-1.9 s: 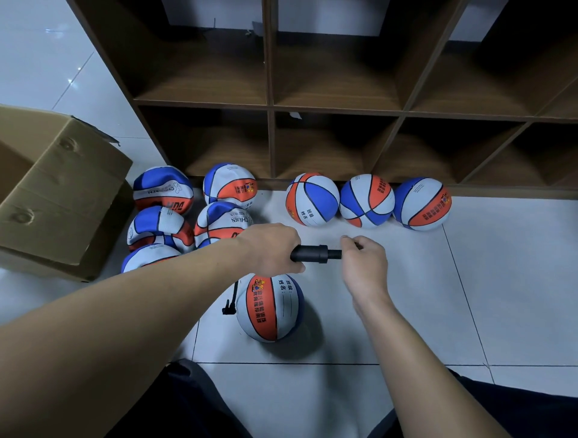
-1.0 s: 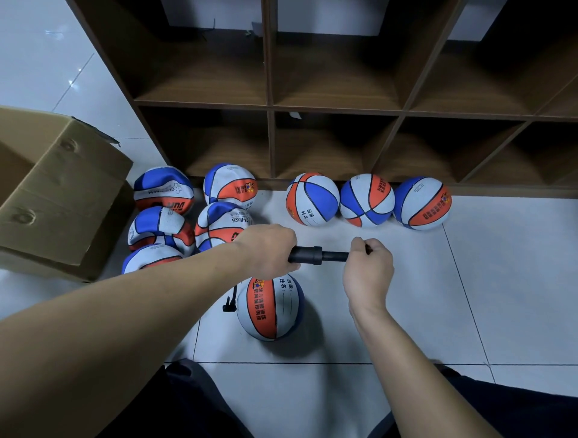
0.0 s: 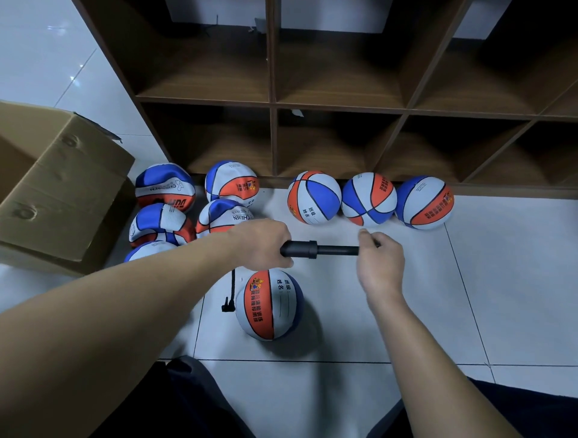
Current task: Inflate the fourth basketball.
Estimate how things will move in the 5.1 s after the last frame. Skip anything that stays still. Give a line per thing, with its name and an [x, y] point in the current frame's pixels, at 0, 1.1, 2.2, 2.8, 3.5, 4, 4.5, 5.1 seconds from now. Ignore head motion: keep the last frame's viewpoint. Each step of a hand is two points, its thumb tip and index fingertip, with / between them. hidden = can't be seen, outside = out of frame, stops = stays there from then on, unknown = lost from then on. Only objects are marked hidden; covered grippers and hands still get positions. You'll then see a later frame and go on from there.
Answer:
black hand pump with hose: [300, 249] [309, 257] [297, 253] [304, 255] [310, 260] [300, 252] [297, 248] [307, 258]
left hand: [292, 259]/[275, 256] [298, 259]/[286, 258] [287, 261]/[274, 258] [297, 261]/[283, 258] [303, 265]/[291, 262] [291, 264]/[276, 259] [290, 255]/[274, 254] [300, 265]/[285, 263]
right hand: [365, 232]/[368, 255] [346, 237]/[342, 259] [382, 248]/[389, 262] [354, 242]/[352, 261] [339, 243]/[332, 259] [375, 240]/[385, 259] [373, 234]/[374, 253] [337, 233]/[331, 257]

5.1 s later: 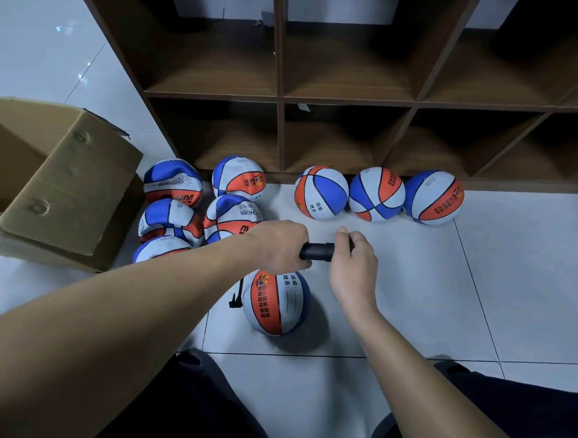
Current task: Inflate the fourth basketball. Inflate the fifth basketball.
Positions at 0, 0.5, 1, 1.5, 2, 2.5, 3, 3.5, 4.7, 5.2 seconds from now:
black hand pump with hose: [315, 252] [296, 242] [281, 233] [278, 259] [302, 264] [302, 255] [276, 209] [249, 199] [202, 183] [240, 169]
orange, white and blue basketball: [275, 302] [275, 302] [274, 295] [306, 290] [313, 286] [317, 287] [337, 263] [350, 237] [355, 232] [355, 232]
deflated orange, white and blue basketball: [233, 219] [233, 219] [233, 219] [233, 219] [233, 219] [233, 219] [233, 219] [233, 219] [207, 203] [222, 185]
left hand: [308, 259]/[293, 257] [287, 256]/[274, 253] [273, 246]/[259, 244] [279, 279]/[264, 279] [299, 280]/[285, 278] [289, 272]/[286, 273] [273, 228]/[262, 226] [244, 218]/[233, 215] [194, 199]/[190, 195] [231, 188]/[226, 181]
right hand: [346, 227]/[340, 251] [351, 241]/[328, 252] [260, 332]/[268, 274] [289, 312]/[315, 260] [283, 301]/[306, 255] [291, 306]/[314, 255] [316, 284]/[343, 232] [337, 254]/[363, 212] [234, 237]/[246, 215] [238, 232]/[262, 223]

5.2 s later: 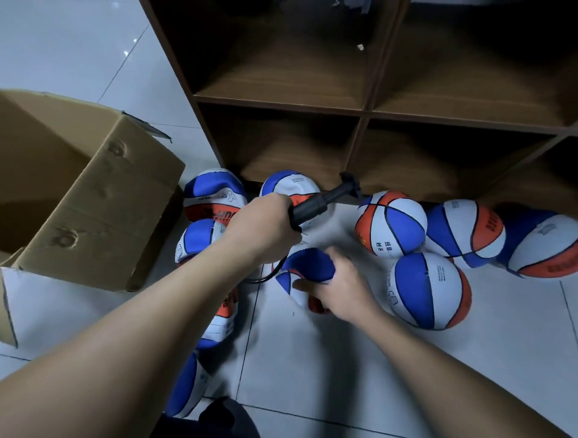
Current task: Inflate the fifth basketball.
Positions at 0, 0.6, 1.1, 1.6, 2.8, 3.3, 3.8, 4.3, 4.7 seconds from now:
black hand pump with hose: [307, 209] [343, 218] [370, 249] [410, 280] [392, 281] [394, 287] [391, 303] [388, 328] [398, 321]
deflated orange, white and blue basketball: [307, 278] [428, 364] outside outside outside [469, 428] [459, 436] outside [408, 427]
left hand: [293, 233]/[288, 224] [351, 251]/[340, 244] [372, 284]/[355, 273] [411, 319]/[392, 307] [393, 309]/[383, 318] [395, 328]/[373, 323] [391, 344]/[369, 329] [372, 352]/[363, 344] [383, 343]/[369, 333]
right hand: [294, 284]/[322, 271] [370, 281]/[381, 281] [395, 310]/[410, 315] [421, 335]/[438, 342] [392, 339]/[415, 333] [388, 343]/[418, 345] [386, 361]/[407, 349] [379, 406]/[378, 399] [423, 356]/[419, 346]

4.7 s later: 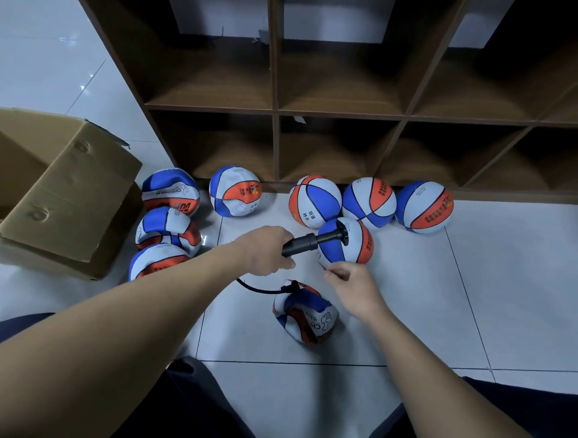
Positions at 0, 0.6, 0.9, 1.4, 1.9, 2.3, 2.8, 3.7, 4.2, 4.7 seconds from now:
black hand pump with hose: [300, 245] [308, 262] [297, 264] [308, 264] [315, 267] [305, 255] [311, 257] [327, 264] [314, 254] [319, 253]
left hand: [291, 262]/[282, 256] [297, 274]/[287, 270] [290, 274]/[276, 270] [302, 272]/[285, 267] [310, 276]/[292, 270] [298, 265]/[280, 260] [304, 263]/[287, 259] [321, 274]/[304, 269] [306, 260]/[294, 257] [312, 259]/[299, 257]
right hand: [325, 274]/[324, 270] [342, 240]/[349, 265] [383, 245]/[384, 266] [354, 248]/[363, 261] [336, 248]/[345, 266] [385, 241]/[400, 259] [373, 241]/[383, 260] [358, 245]/[366, 264] [401, 246]/[415, 255] [376, 236]/[382, 255]

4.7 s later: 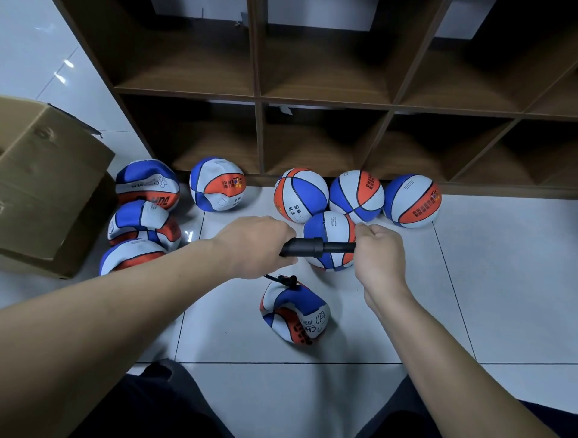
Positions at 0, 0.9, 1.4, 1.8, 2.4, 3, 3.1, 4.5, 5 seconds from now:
black hand pump with hose: [303, 247] [312, 252] [296, 242] [304, 243] [312, 253] [303, 245] [293, 243] [311, 257] [294, 249]
left hand: [295, 254]/[281, 252] [304, 262]/[289, 259] [289, 248]/[274, 246] [296, 249]/[281, 248] [306, 260]/[292, 258] [295, 255]/[282, 252] [285, 252]/[273, 249] [303, 264]/[289, 263] [286, 263]/[274, 258]
right hand: [362, 230]/[369, 250] [353, 231]/[360, 249] [385, 227]/[397, 239] [368, 227]/[375, 241] [343, 229]/[346, 249] [372, 228]/[378, 246] [386, 230]/[394, 245] [340, 233]/[343, 255] [371, 233]/[378, 248]

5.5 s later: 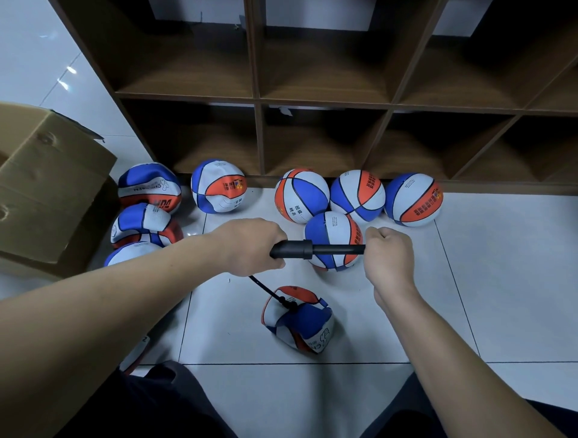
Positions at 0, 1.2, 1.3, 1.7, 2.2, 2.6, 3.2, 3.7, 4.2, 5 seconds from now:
black hand pump with hose: [292, 249] [311, 255] [310, 250] [288, 241] [296, 243] [308, 249] [308, 253] [294, 241] [297, 245] [310, 252]
left hand: [283, 258]/[271, 256] [307, 270]/[291, 266] [305, 266]/[289, 261] [284, 253]/[271, 250] [292, 254]/[277, 251] [303, 261]/[287, 259] [305, 264]/[289, 261] [289, 255]/[273, 250] [289, 252]/[277, 250] [303, 257]/[290, 254]
right hand: [372, 238]/[383, 249] [340, 229]/[343, 251] [347, 226]/[350, 248] [383, 221]/[389, 241] [368, 222]/[373, 243] [348, 222]/[352, 245] [337, 225]/[339, 249] [380, 225]/[387, 240] [375, 233]/[384, 245] [338, 227]/[341, 250]

